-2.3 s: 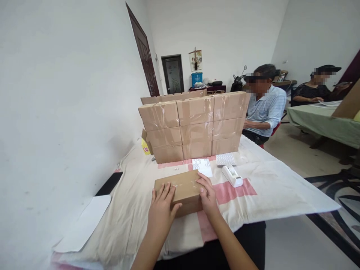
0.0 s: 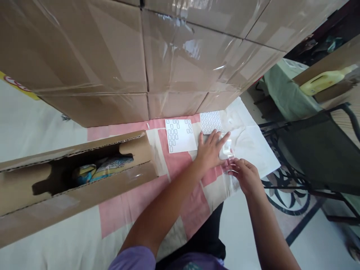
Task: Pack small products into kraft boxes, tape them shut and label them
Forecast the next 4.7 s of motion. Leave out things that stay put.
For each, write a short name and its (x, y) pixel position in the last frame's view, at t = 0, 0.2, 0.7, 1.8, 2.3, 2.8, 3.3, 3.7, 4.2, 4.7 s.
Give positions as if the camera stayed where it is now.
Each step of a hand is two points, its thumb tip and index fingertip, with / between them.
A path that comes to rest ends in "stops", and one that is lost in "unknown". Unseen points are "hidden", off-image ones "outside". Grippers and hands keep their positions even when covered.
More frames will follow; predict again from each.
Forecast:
small brown kraft box: (76, 180) (76, 180) (76, 180) (76, 180) (76, 180) (76, 180) (86, 164) (80, 162) (83, 162) (86, 162)
strip of clear tape: (229, 163) (229, 161) (227, 162) (229, 158) (234, 160) (183, 155) (56, 141) (49, 159) (66, 151) (80, 151)
left hand: (228, 158)/(228, 133) (229, 157)/(226, 132) (229, 156)/(226, 131) (224, 145)/(223, 144) (244, 162)/(241, 164) (173, 208)/(193, 211) outside outside (6, 129)/(38, 128) (40, 144)/(54, 131)
right hand: (233, 159)/(238, 169) (232, 160)/(239, 171) (228, 158)/(235, 169) (229, 165)/(230, 164) unknown

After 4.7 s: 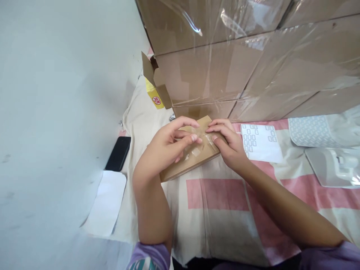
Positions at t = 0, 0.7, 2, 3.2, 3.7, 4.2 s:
left hand: (200, 135)/(198, 128) (203, 139)/(209, 140) (198, 138)/(199, 132) (200, 140)/(199, 126) (199, 136)/(196, 123) (197, 143)/(201, 137)
right hand: (214, 136)/(206, 134) (214, 136)/(207, 134) (215, 136)/(207, 135) (209, 146)/(201, 150) stops

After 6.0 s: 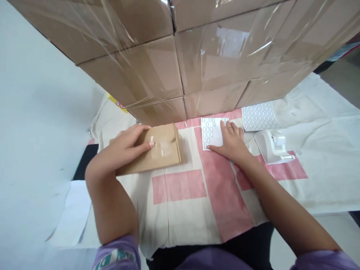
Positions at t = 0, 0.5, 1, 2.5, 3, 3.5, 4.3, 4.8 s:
partly used white label sheet: (214, 133) (223, 127) (218, 139) (214, 164) (221, 176) (221, 174) (220, 170) (221, 168)
right hand: (208, 146)/(221, 122) (222, 137)/(218, 133) (223, 141)/(222, 144) (216, 158)/(214, 160) (216, 169)/(217, 173) (212, 163)/(221, 168) (218, 163)/(228, 169) (230, 155)/(234, 160)

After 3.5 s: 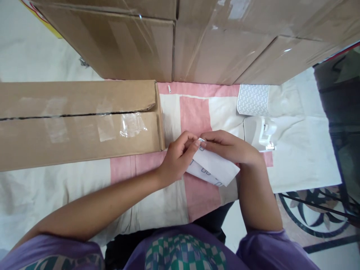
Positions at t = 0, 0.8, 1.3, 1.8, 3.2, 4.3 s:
partly used white label sheet: (211, 165) (206, 159) (207, 157) (205, 158) (213, 155) (207, 136)
left hand: (200, 141)/(196, 148) (204, 145)/(196, 153) (200, 143)/(190, 154) (200, 142)/(191, 152) (194, 140)/(194, 151) (192, 136)/(193, 135)
right hand: (198, 147)/(207, 153) (205, 148)/(214, 154) (219, 139)/(221, 145) (203, 143)/(203, 146) (226, 134)/(229, 138) (231, 116)/(214, 123)

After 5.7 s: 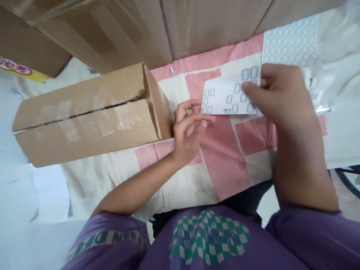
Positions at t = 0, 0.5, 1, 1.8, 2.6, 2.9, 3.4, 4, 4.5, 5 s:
small brown kraft box: (93, 114) (93, 114) (93, 114) (124, 116) (132, 119) (134, 121) stops
small blue-bordered label sticker: (212, 120) (217, 117) (200, 92) (172, 114) (177, 114) stops
left hand: (208, 120)/(216, 123) (204, 120)/(213, 112) (136, 120)/(132, 94) (94, 78)/(109, 77) (102, 79)/(115, 78) (103, 80)/(115, 78) (103, 79)/(115, 80) (103, 80)/(113, 79) (106, 82)/(115, 79) (106, 80)/(119, 78)

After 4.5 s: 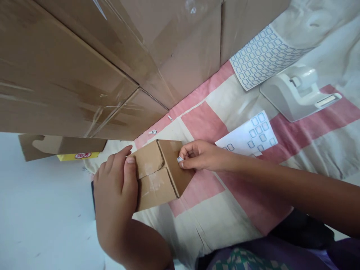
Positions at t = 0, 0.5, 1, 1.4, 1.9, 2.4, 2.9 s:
right hand: (175, 169)/(184, 164) (177, 165)/(188, 166) (178, 168)/(190, 169) (179, 171)/(195, 169) (182, 168)/(191, 171) (178, 167)/(194, 170) (181, 155)/(200, 160)

